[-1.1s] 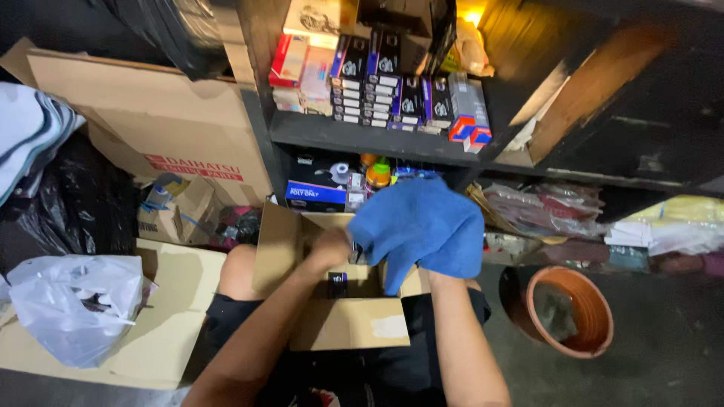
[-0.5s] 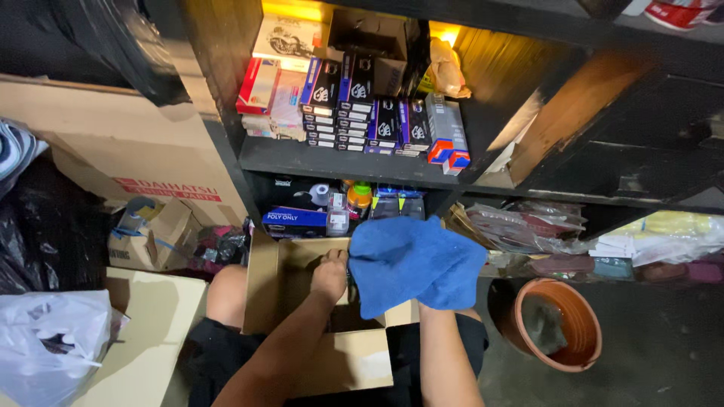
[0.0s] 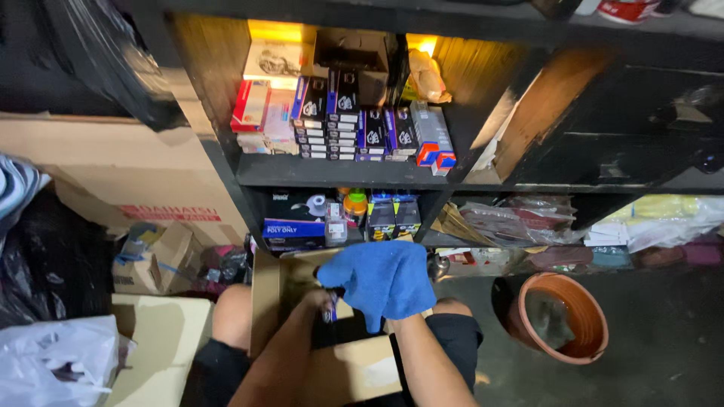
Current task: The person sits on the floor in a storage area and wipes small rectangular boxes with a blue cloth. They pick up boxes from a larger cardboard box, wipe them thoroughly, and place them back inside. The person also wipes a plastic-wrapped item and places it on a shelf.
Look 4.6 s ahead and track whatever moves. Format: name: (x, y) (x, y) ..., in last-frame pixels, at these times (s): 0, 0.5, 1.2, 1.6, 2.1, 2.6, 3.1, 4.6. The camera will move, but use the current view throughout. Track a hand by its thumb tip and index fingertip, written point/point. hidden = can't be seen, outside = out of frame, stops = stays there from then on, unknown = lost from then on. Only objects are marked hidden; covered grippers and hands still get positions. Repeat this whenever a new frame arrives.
blue cloth: (379, 280) (379, 282) (357, 284) (330, 293) (301, 284) (304, 286) (307, 273) (327, 312)
small black and purple box: (329, 309) (335, 310) (322, 301) (309, 279) (293, 250) (292, 249) hidden (298, 266)
left hand: (344, 292)/(348, 291) (349, 271)/(359, 274) (328, 282)/(331, 258) (308, 264)/(334, 259) (286, 244)/(313, 234) (284, 248)/(313, 238) (292, 254)/(317, 244) (288, 251)/(308, 236)
right hand: (386, 248)/(381, 242) (388, 250)/(383, 237) (352, 260)/(345, 245) (305, 288)/(317, 257) (283, 300)/(287, 267) (290, 289)/(287, 258) (292, 283)/(291, 252) (325, 318)/(320, 302)

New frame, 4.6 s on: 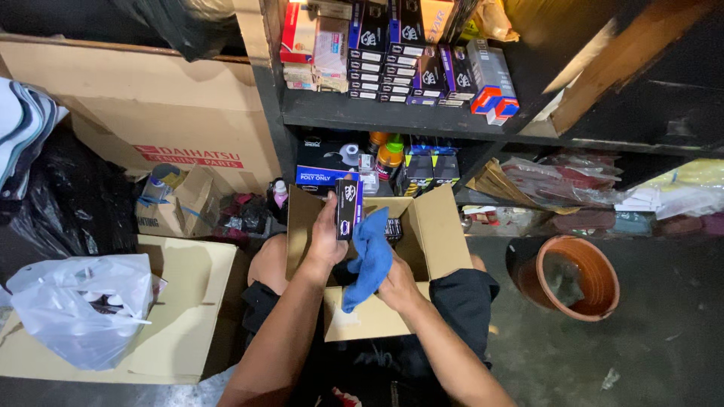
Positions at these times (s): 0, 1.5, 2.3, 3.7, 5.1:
blue cloth: (370, 258) (365, 242) (353, 255) (397, 236) (372, 240)
small black and purple box: (348, 209) (350, 217) (339, 203) (377, 256) (352, 209)
left hand: (331, 194)/(349, 181) (346, 200)/(345, 185) (334, 197)/(333, 182) (385, 231)/(374, 209) (366, 210)/(349, 185)
right hand: (369, 263)/(361, 247) (372, 228)/(360, 225) (358, 242)/(353, 230) (406, 209)/(395, 207) (380, 209)/(362, 200)

